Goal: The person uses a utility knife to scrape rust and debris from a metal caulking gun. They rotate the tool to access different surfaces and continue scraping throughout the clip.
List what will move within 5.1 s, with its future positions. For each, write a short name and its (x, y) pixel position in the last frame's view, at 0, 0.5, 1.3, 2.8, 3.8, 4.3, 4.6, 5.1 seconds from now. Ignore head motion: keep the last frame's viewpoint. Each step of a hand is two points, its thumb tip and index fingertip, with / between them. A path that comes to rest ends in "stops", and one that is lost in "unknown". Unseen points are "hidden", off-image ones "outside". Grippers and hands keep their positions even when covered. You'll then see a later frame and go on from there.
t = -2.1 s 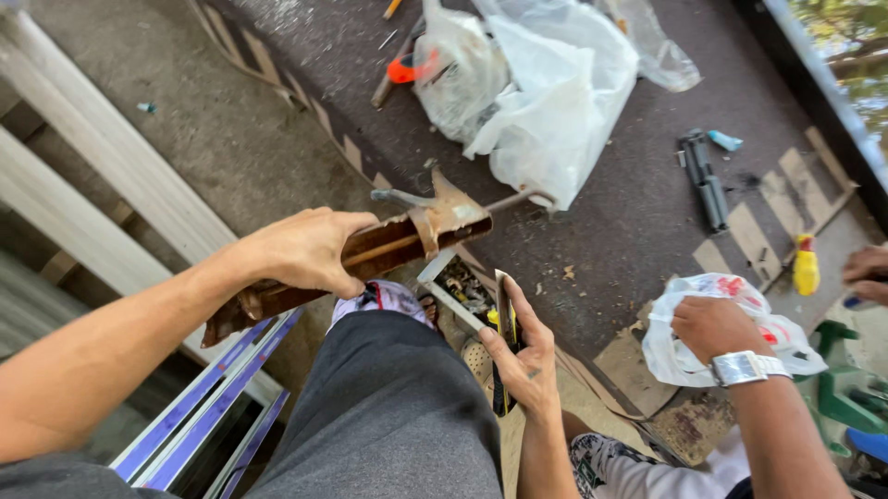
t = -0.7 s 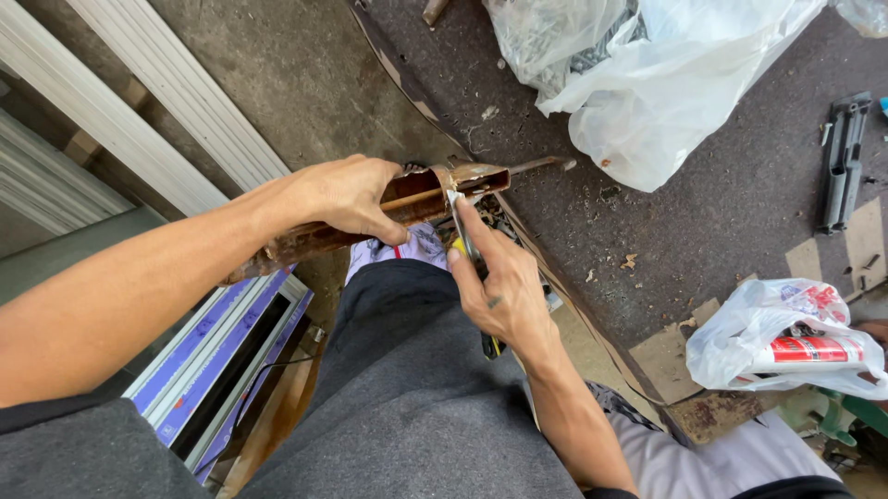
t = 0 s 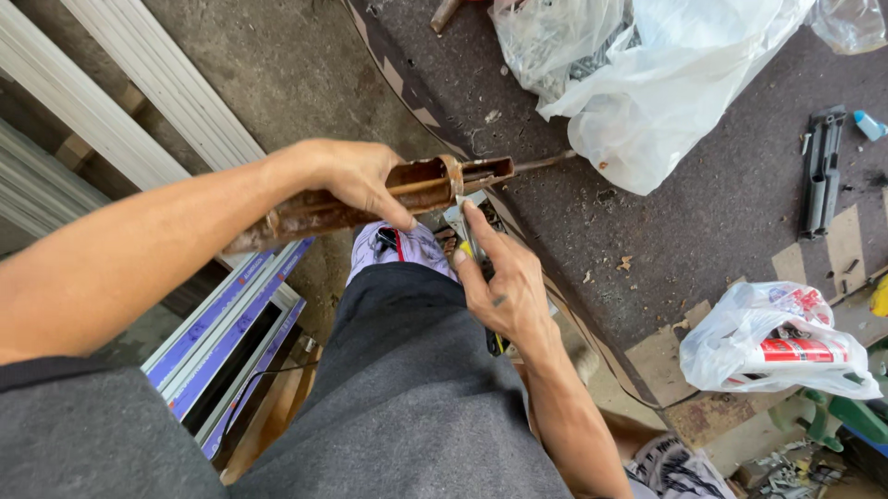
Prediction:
black and yellow utility knife: (480, 272) (483, 258) (479, 248) (482, 256) (482, 263) (491, 260) (499, 268) (526, 257)
right hand: (461, 254)/(472, 201) (461, 244)/(473, 188) (463, 241)/(469, 187) (462, 246)/(471, 189) (464, 253)/(471, 198) (468, 245)/(470, 194) (475, 239)/(469, 192) (510, 222)/(512, 177)

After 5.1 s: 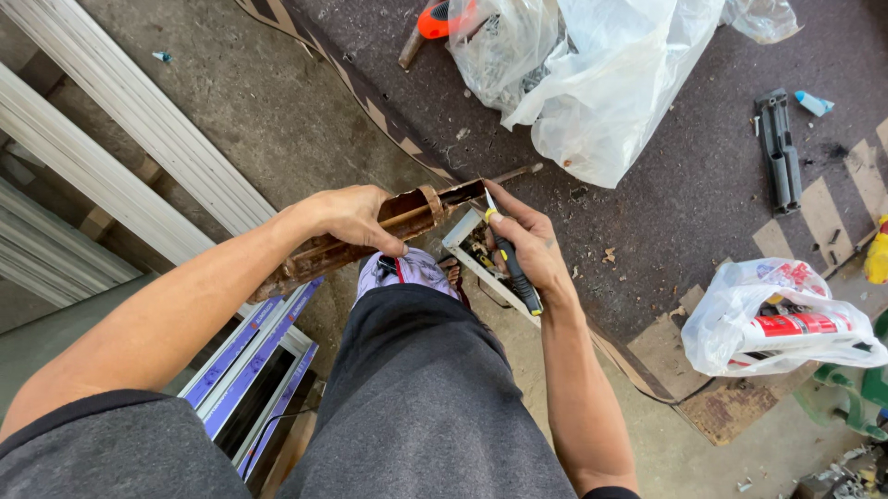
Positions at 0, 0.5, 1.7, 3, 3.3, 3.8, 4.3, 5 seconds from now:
rusty metal caulking gun: (388, 225) (394, 227) (420, 258) (420, 252) (420, 251) (411, 251) (428, 254) (443, 260)
black and yellow utility knife: (509, 255) (491, 274) (481, 278) (495, 277) (484, 281) (516, 280) (519, 297) (508, 300)
left hand: (398, 255)/(397, 229) (399, 259)/(394, 230) (435, 286)/(411, 249) (429, 282)/(405, 243) (428, 282)/(407, 242) (424, 281)/(401, 245) (423, 284)/(403, 245) (436, 286)/(416, 259)
right hand: (489, 224)/(486, 185) (478, 240)/(480, 201) (468, 258)/(483, 219) (483, 269)/(494, 216) (471, 271)/(483, 223) (500, 266)/(517, 223) (497, 282)/(507, 240) (495, 276)/(501, 260)

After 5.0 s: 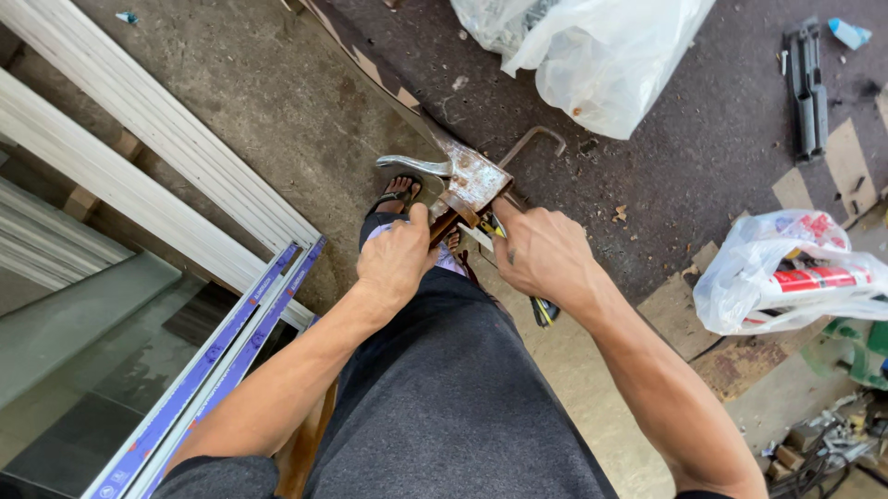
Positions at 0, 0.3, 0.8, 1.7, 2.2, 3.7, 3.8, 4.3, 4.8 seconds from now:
rusty metal caulking gun: (441, 225) (444, 223) (444, 222) (448, 220) (471, 263) (551, 241) (552, 242) (555, 239) (562, 243)
black and yellow utility knife: (513, 263) (523, 267) (518, 263) (525, 252) (601, 320) (576, 304) (576, 306) (556, 308) (567, 313)
left hand: (435, 252)/(413, 224) (435, 249)/(416, 225) (440, 249)/(416, 222) (435, 239)/(421, 220) (464, 304)/(458, 237) (564, 256)/(549, 216) (565, 257)/(550, 217) (568, 256)/(550, 223) (575, 259)/(553, 235)
right hand: (498, 238)/(504, 221) (500, 248)/(494, 220) (500, 244)/(494, 212) (513, 236)/(512, 217) (587, 296)/(604, 254) (594, 283)/(612, 260) (592, 282)/(612, 259) (578, 285)/(600, 256) (592, 292)/(610, 260)

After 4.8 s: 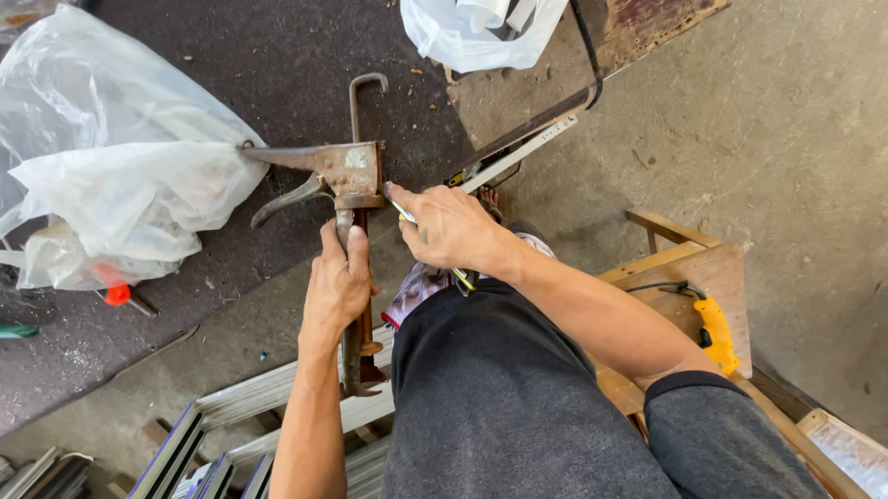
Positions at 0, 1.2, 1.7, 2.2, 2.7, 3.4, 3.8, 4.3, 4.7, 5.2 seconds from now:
rusty metal caulking gun: (350, 227) (352, 226) (221, 215) (219, 205) (193, 200) (184, 204) (196, 227) (213, 238) (219, 240) (229, 245)
black and yellow utility knife: (427, 241) (430, 194) (428, 176) (425, 137) (423, 129) (414, 132) (433, 126) (423, 93) (427, 90) (418, 98)
left hand: (359, 227)/(351, 223) (356, 219)/(347, 218) (60, 280)/(183, 143) (222, 213)/(181, 185) (192, 195)/(172, 165) (193, 187)/(169, 161) (198, 247)/(183, 195) (215, 262)/(195, 205) (229, 268)/(204, 216) (244, 277)/(215, 228)
right hand: (406, 213)/(390, 171) (406, 185)/(391, 141) (401, 170)/(382, 114) (400, 139)/(364, 86) (392, 128)/(357, 77) (391, 129)/(360, 73) (419, 135)/(377, 91) (415, 90)/(377, 90) (406, 92)/(381, 87) (426, 104)/(383, 102)

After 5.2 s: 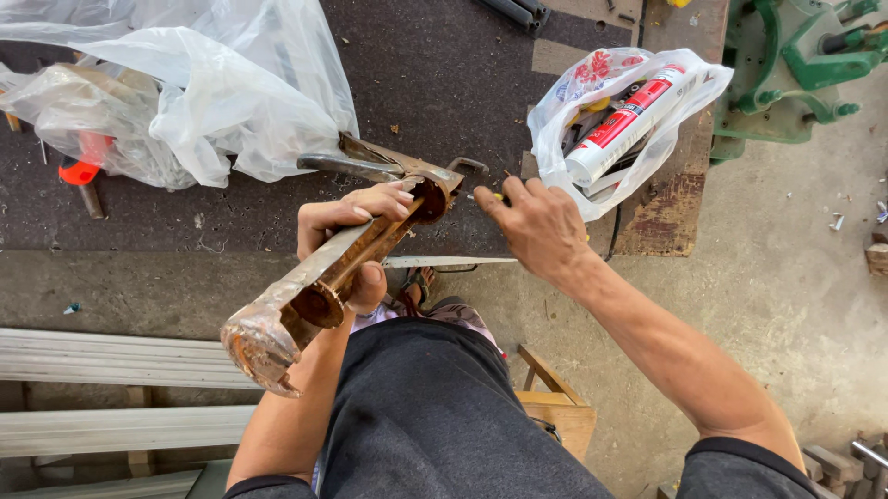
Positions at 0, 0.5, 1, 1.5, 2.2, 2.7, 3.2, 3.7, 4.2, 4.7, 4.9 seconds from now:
rusty metal caulking gun: (372, 240) (369, 241) (369, 245) (370, 246) (374, 256) (377, 256) (433, 112) (444, 106) (442, 113) (437, 118) (434, 119)
black and yellow utility knife: (508, 202) (513, 194) (509, 188) (515, 217) (516, 210) (513, 205) (502, 240) (510, 219) (504, 202) (467, 223) (470, 237)
left hand: (377, 276)/(359, 216) (377, 276)/(359, 216) (378, 273)/(360, 213) (377, 276)/(359, 217) (370, 298)/(353, 240) (370, 292)/(356, 237) outside/(457, 53) outside/(478, 45) outside/(469, 30) (431, 9)/(446, 5) (424, 11)/(433, 16)
right hand: (510, 209)/(481, 188) (508, 191)/(483, 178) (499, 197)/(477, 180) (495, 224)/(476, 202) (507, 213)/(470, 206) (488, 207)/(466, 204) (492, 235)/(492, 202) (494, 201)/(483, 174) (502, 202)/(488, 165) (467, 224)/(470, 224) (465, 227)/(472, 206)

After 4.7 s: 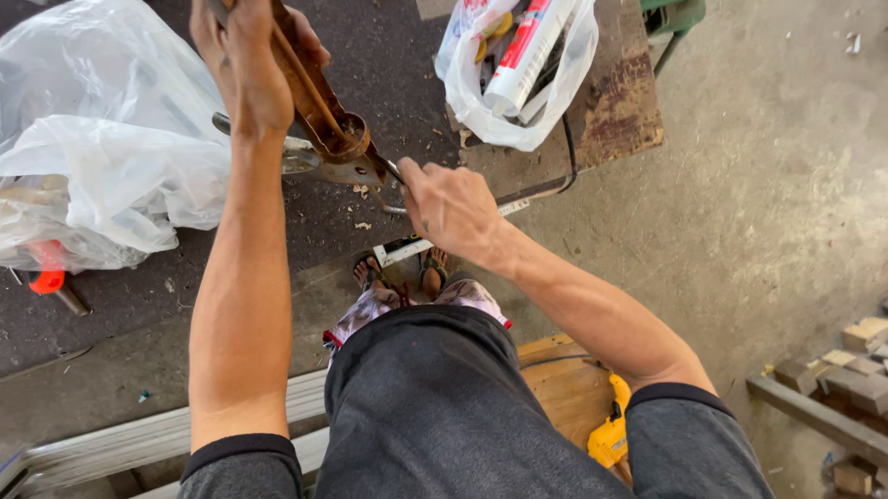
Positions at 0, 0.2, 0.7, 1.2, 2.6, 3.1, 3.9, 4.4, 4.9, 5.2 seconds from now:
black and yellow utility knife: (413, 191) (415, 204) (410, 216) (406, 213) (413, 216) (419, 209) (412, 200) (436, 189) stops
left hand: outside outside/(267, 0) (238, 13)/outside (243, 1)/outside outside outside outside outside outside outside
right hand: (413, 193)/(419, 191) (406, 196)/(405, 173) (398, 196)/(394, 183) (392, 189)/(394, 165) (395, 183)/(389, 161) (399, 180)/(394, 158) (398, 177)/(394, 156) (421, 187)/(419, 163) (417, 178)/(406, 159) (417, 181)/(418, 168)

